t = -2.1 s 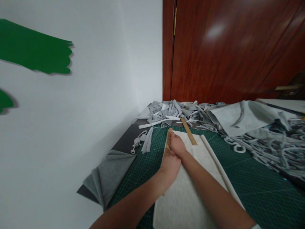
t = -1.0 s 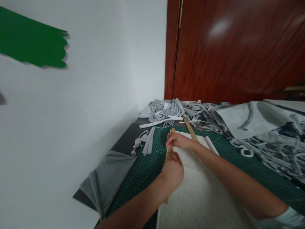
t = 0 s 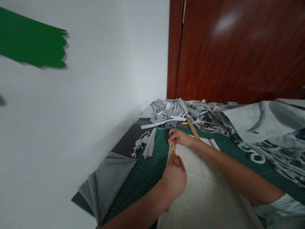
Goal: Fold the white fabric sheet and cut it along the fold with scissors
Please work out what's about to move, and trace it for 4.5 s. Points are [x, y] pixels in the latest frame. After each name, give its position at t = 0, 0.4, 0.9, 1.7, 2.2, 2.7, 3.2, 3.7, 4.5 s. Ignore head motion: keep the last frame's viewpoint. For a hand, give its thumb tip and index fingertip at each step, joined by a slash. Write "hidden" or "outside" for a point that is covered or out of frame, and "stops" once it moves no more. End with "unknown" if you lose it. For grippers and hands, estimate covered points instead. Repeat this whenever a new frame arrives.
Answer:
white fabric sheet: [203, 190] [202, 184] [201, 181] [198, 189] [198, 189] [198, 189] [198, 189] [198, 189] [201, 189]
long wooden ruler: [171, 158] [171, 156] [171, 155] [171, 153] [172, 156] [166, 161] [155, 152] [160, 158] [160, 158]
small pink tailor's chalk: hidden hidden hidden [182, 119] [234, 176] outside [295, 224] [299, 214] [299, 214]
left hand: [179, 171]/[179, 158] [180, 171]/[179, 157] [180, 172]/[179, 158] [178, 170]/[178, 157] [172, 164]/[175, 154] [166, 156]/[167, 156] [154, 149]/[156, 150] [182, 180]/[186, 167] outside
right hand: [169, 143]/[169, 146] [169, 137]/[170, 139] [172, 132]/[171, 134] [175, 120]/[174, 122] [236, 175]/[229, 176] outside [300, 223]/[285, 217] outside outside

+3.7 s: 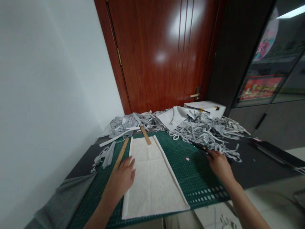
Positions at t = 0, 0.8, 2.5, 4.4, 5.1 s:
white fabric sheet: [149, 173] [149, 172] [151, 167] [161, 169] [161, 169]
black scissors: [207, 151] [217, 157] [232, 121] [249, 221] [244, 213]
left hand: [133, 170]/[136, 161] [188, 223]/[186, 197] [178, 201]/[192, 195] [195, 183]/[203, 175] [195, 184]/[201, 165]
right hand: [209, 156]/[207, 151] [222, 164]/[221, 161] [235, 119]/[226, 134] outside [259, 226]/outside

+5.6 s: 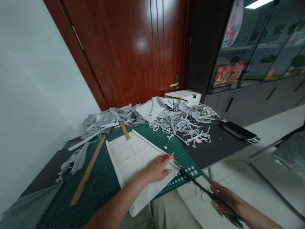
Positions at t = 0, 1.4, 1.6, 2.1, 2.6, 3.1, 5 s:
white fabric sheet: [139, 164] [139, 164] [139, 164] [140, 165] [140, 165] [139, 165] [145, 173]
black scissors: [203, 189] [202, 191] [202, 191] [203, 190] [199, 186] [197, 185] hidden
left hand: [170, 172]/[175, 153] [170, 172]/[176, 156] [170, 173]/[175, 156] [171, 173]/[168, 173] [169, 173]/[171, 173] [162, 163]/[168, 157] [169, 169]/[173, 163]
right hand: [211, 200]/[215, 200] [209, 202]/[215, 202] [211, 205]/[216, 202] [212, 202]/[216, 201] [201, 195]/[203, 188] [199, 191]/[202, 187] unknown

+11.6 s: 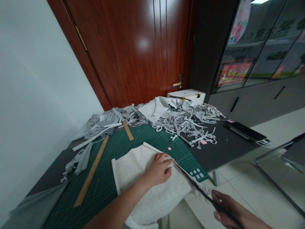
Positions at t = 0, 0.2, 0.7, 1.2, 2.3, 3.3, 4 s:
black scissors: hidden [205, 195] [208, 195] [206, 195] [204, 193] [200, 188] [199, 189]
left hand: [170, 169]/[175, 162] [170, 169]/[174, 161] [170, 169]/[175, 161] [170, 169]/[175, 161] [168, 167]/[171, 158] [165, 164]/[172, 160] [166, 166]/[170, 156]

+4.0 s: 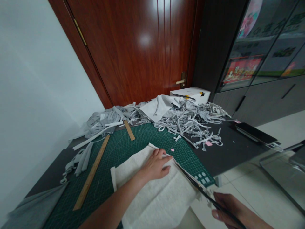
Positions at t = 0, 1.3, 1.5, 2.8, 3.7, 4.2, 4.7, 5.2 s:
black scissors: [206, 195] [203, 191] [199, 188] [198, 187] [193, 183] [193, 182] [186, 176] [186, 177]
left hand: [169, 168]/[173, 158] [166, 166]/[169, 159] [166, 166]/[169, 158] [164, 166]/[168, 157] [164, 166]/[166, 153] [163, 164]/[163, 152] [162, 165]/[162, 151] [160, 161]/[161, 150]
right hand: [208, 209]/[217, 213] [202, 201]/[211, 205] [199, 196]/[209, 202] [199, 196]/[207, 200] [190, 190]/[201, 194] [190, 189]/[201, 193] [185, 181]/[196, 188] [184, 182]/[196, 187]

